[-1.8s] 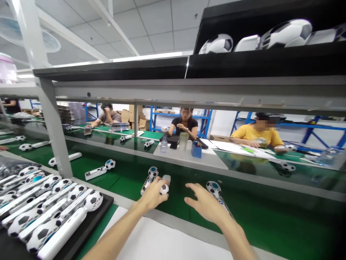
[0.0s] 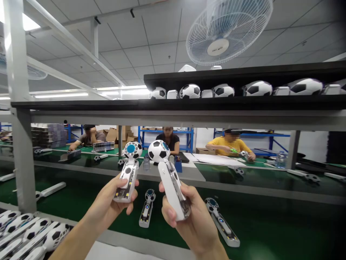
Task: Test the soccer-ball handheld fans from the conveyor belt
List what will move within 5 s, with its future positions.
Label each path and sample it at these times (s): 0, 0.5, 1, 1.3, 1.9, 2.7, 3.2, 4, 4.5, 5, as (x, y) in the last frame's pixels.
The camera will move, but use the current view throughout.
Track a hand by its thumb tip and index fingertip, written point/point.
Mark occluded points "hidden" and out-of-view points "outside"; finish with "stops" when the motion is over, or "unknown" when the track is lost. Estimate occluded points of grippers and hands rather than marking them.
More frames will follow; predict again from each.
soccer-ball handheld fan: hidden (127, 173) (112, 178) (114, 179) (113, 181) (115, 181) (130, 189) (144, 196) (160, 203) (162, 210)
soccer-ball handheld fan: (128, 172) (118, 185) (116, 183) (118, 185) (120, 186) (123, 186) (89, 197) (127, 199) (125, 203) (128, 205)
left hand: (129, 177)/(134, 175) (128, 202)/(134, 188) (129, 202)/(128, 173) (129, 202)/(130, 176) (129, 201)/(129, 177) (129, 196)/(130, 178) (110, 187)/(107, 190) (127, 202)/(129, 200) (132, 206)/(125, 192) (132, 210)/(130, 204)
right hand: (178, 181)/(163, 188) (157, 195)/(162, 177) (149, 194)/(159, 172) (150, 196)/(159, 173) (150, 196)/(160, 171) (150, 195)/(158, 174) unknown

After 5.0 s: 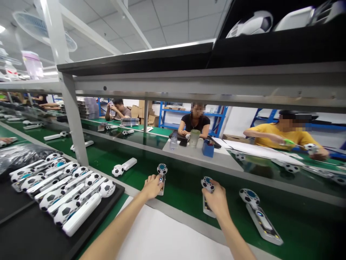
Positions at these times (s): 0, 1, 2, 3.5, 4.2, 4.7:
soccer-ball handheld fan: (208, 195) (272, 225) stops
soccer-ball handheld fan: (161, 178) (284, 225) stops
soccer-ball handheld fan: (124, 167) (142, 166) (179, 174) (168, 190) (170, 189) (166, 188)
left hand: (164, 184)/(162, 177) (144, 163)/(140, 160) (172, 164)/(166, 152) (169, 155)/(169, 139) (187, 170)/(188, 172) (185, 166)/(185, 171)
right hand: (204, 185)/(208, 180) (213, 174)/(212, 169) (186, 198)/(177, 168) (181, 206)/(180, 170) (180, 211)/(183, 170) (175, 219)/(179, 174)

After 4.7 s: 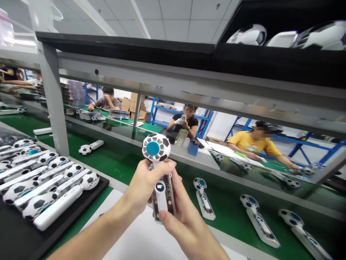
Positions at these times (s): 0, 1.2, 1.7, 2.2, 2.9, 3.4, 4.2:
soccer-ball handheld fan: (159, 178) (155, 176) (179, 180) (188, 186) (221, 198) stops
soccer-ball handheld fan: (91, 147) (91, 147) (91, 147) (114, 152) (195, 180) (190, 178) (169, 181)
left hand: (176, 160)/(174, 165) (167, 166)/(158, 163) (148, 157)/(146, 151) (117, 155)/(114, 152) (163, 145)/(166, 148) (184, 177)/(162, 137) (174, 176)/(158, 133)
right hand: (162, 209)/(169, 167) (153, 220)/(159, 170) (175, 182)/(177, 183) (187, 190)/(190, 189) (182, 192)/(172, 172) (173, 191)/(167, 168) (162, 207)/(168, 169)

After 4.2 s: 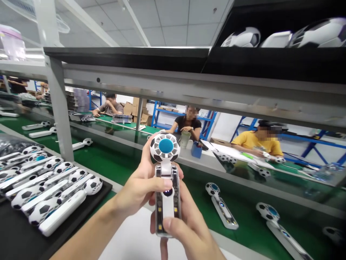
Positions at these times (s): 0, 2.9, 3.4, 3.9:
soccer-ball handheld fan: (166, 185) hidden (224, 175) hidden
soccer-ball handheld fan: (80, 144) hidden hidden (122, 155)

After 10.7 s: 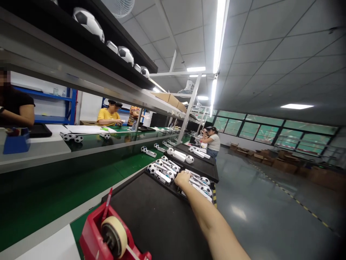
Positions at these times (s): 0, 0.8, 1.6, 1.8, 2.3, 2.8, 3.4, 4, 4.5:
right hand: (176, 178)/(178, 174) (99, 161)/(96, 165) unknown

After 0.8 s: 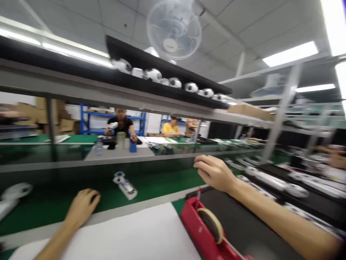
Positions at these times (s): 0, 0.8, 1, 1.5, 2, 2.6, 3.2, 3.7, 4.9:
soccer-ball handheld fan: (12, 200) (25, 198) (32, 190) (109, 160) (125, 164) (123, 163) (127, 163) (125, 163) (118, 169)
left hand: (100, 194)/(102, 196) (34, 200)/(23, 197) (48, 184)/(44, 186) (109, 170)/(120, 159) (127, 181)/(128, 165) (129, 185)/(127, 164) (128, 183)/(126, 165) (129, 181)/(128, 164) (122, 178)/(123, 167)
right hand: (200, 165)/(196, 167) (139, 158)/(135, 160) (145, 156)/(142, 157) (126, 157)/(123, 155) (121, 164)/(126, 149) (124, 163)/(129, 144) (129, 158)/(127, 144) (127, 157)/(122, 148) (116, 164)/(118, 152)

